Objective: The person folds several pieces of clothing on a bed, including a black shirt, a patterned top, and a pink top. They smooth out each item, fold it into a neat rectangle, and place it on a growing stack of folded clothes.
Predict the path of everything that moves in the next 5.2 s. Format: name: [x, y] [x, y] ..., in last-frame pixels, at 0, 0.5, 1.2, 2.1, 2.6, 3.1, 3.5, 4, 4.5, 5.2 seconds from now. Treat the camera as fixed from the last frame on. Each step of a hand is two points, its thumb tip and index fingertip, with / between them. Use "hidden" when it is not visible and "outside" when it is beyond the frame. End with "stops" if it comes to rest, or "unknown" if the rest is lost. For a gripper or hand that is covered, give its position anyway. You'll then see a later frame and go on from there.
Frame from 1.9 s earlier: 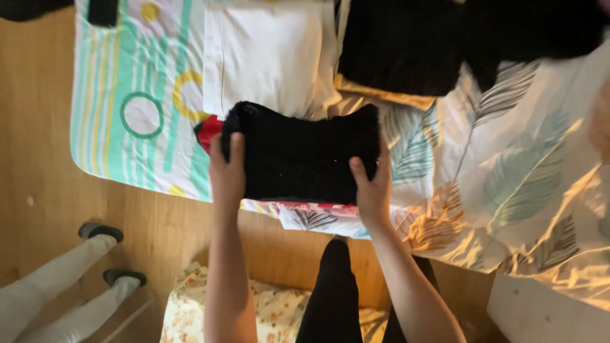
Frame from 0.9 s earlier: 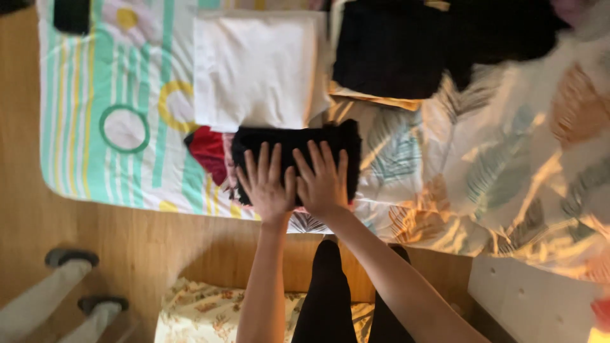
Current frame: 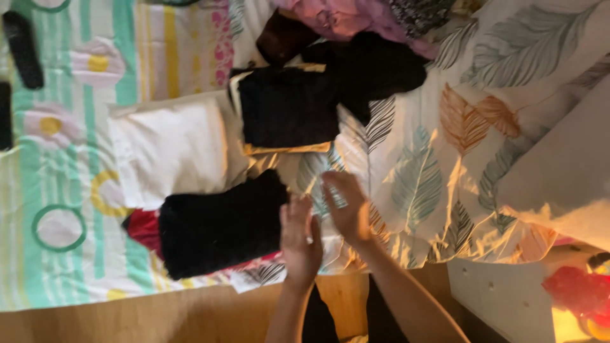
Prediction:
black satin shirt: [376, 69] [376, 69] [408, 126] [589, 291] outside [562, 260] [582, 258] [601, 262] outside outside
left hand: [309, 217]/[304, 199] [416, 111]/[418, 102] [425, 163]/[425, 143] outside outside unknown
right hand: [323, 189]/[324, 175] [427, 93]/[433, 82] [467, 179]/[474, 170] outside outside outside outside outside outside outside

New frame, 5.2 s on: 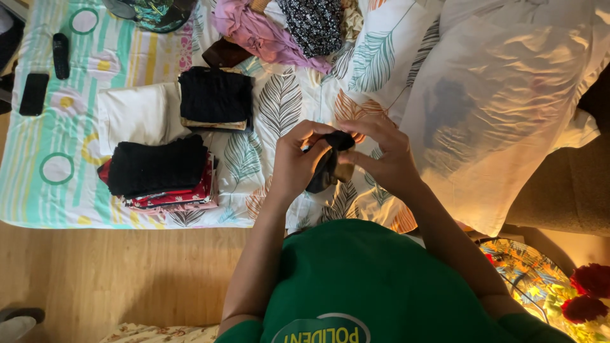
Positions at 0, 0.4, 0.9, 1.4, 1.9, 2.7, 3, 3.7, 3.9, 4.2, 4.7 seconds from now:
black satin shirt: [330, 159] [333, 156] [370, 142] [334, 156] [337, 142] [291, 138] [289, 131] [293, 121] [296, 132] [291, 130] [294, 128]
left hand: [327, 142]/[333, 132] [339, 141]/[342, 130] [336, 154]/[328, 146] [341, 140]/[341, 135] [314, 132]/[315, 125] [248, 130]/[244, 130] [250, 122]/[239, 120] [302, 154]/[298, 141] [291, 177]/[295, 163] [285, 169]/[289, 161] [283, 161]/[284, 151]
right hand: [339, 159]/[343, 125] [345, 147]/[354, 135] [430, 96]/[436, 99] [333, 154]/[332, 132] [365, 116]/[375, 101] [327, 133]/[335, 125] [339, 139]/[344, 139] [304, 139]/[307, 125] [295, 173]/[298, 158] [297, 170]/[295, 155] [340, 157]/[332, 141]

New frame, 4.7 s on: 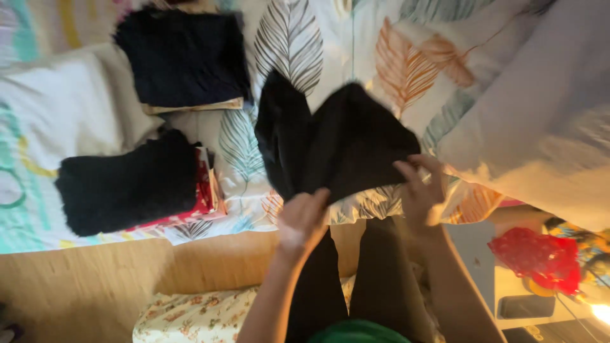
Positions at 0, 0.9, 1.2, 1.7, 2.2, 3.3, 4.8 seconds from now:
black satin shirt: [334, 143] [368, 235] [350, 212] [342, 144] [338, 149] [327, 142] [325, 136]
left hand: [323, 202]/[325, 191] [171, 245]/[153, 220] [131, 244]/[75, 244] [266, 226]/[274, 212] [255, 180]/[254, 176] [232, 185]/[227, 184] [280, 198]/[265, 195]
right hand: [412, 184]/[401, 164] [538, 195]/[533, 175] outside [425, 204]/[404, 188] [425, 182]/[422, 174] [418, 168]/[416, 164] [312, 199]/[314, 183]

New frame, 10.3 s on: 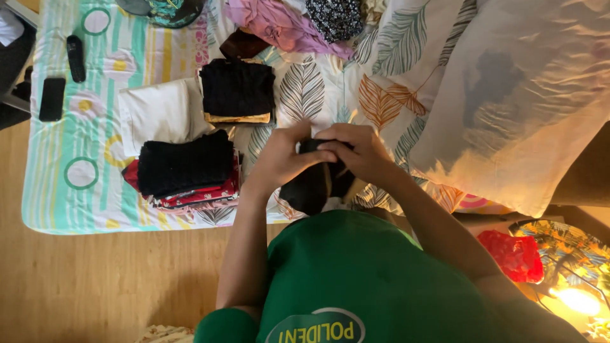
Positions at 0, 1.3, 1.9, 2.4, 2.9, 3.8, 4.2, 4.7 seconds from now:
black satin shirt: [317, 179] [350, 159] [348, 154] [354, 154] [353, 150] [358, 147] [398, 127] [352, 164]
left hand: [331, 157]/[319, 123] [354, 154]/[346, 140] [352, 148]/[347, 139] [355, 147]/[352, 137] [356, 146]/[350, 136] [348, 142]/[341, 135] [348, 151]/[337, 143] [350, 158]/[341, 139]
right hand: [328, 145]/[322, 138] [367, 142]/[359, 131] [376, 135]/[382, 128] [375, 131]/[371, 133] [373, 137]/[377, 127] [385, 119]/[394, 111] [466, 80]/[477, 80] [375, 138]/[369, 129]

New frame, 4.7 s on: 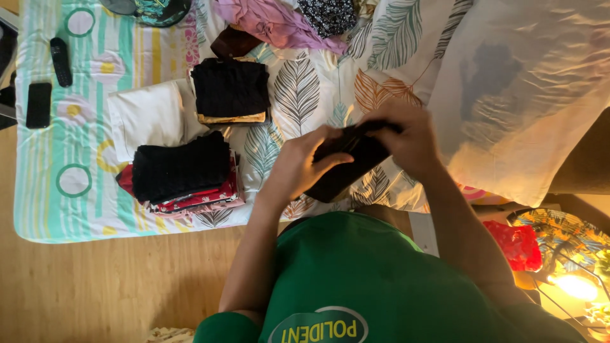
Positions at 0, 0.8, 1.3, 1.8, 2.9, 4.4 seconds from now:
black satin shirt: [348, 162] [359, 118] [342, 99] [350, 60] [322, 154] [322, 116]
left hand: [346, 156]/[336, 137] [264, 125]/[259, 117] [261, 96]/[259, 88] [269, 62]/[256, 51] [306, 142]/[299, 129] [204, 103]/[193, 93]
right hand: [370, 135]/[365, 125] [451, 105]/[454, 100] [429, 87]/[429, 83] [441, 73]/[433, 62] [308, 147]/[306, 132] [463, 98]/[476, 69]

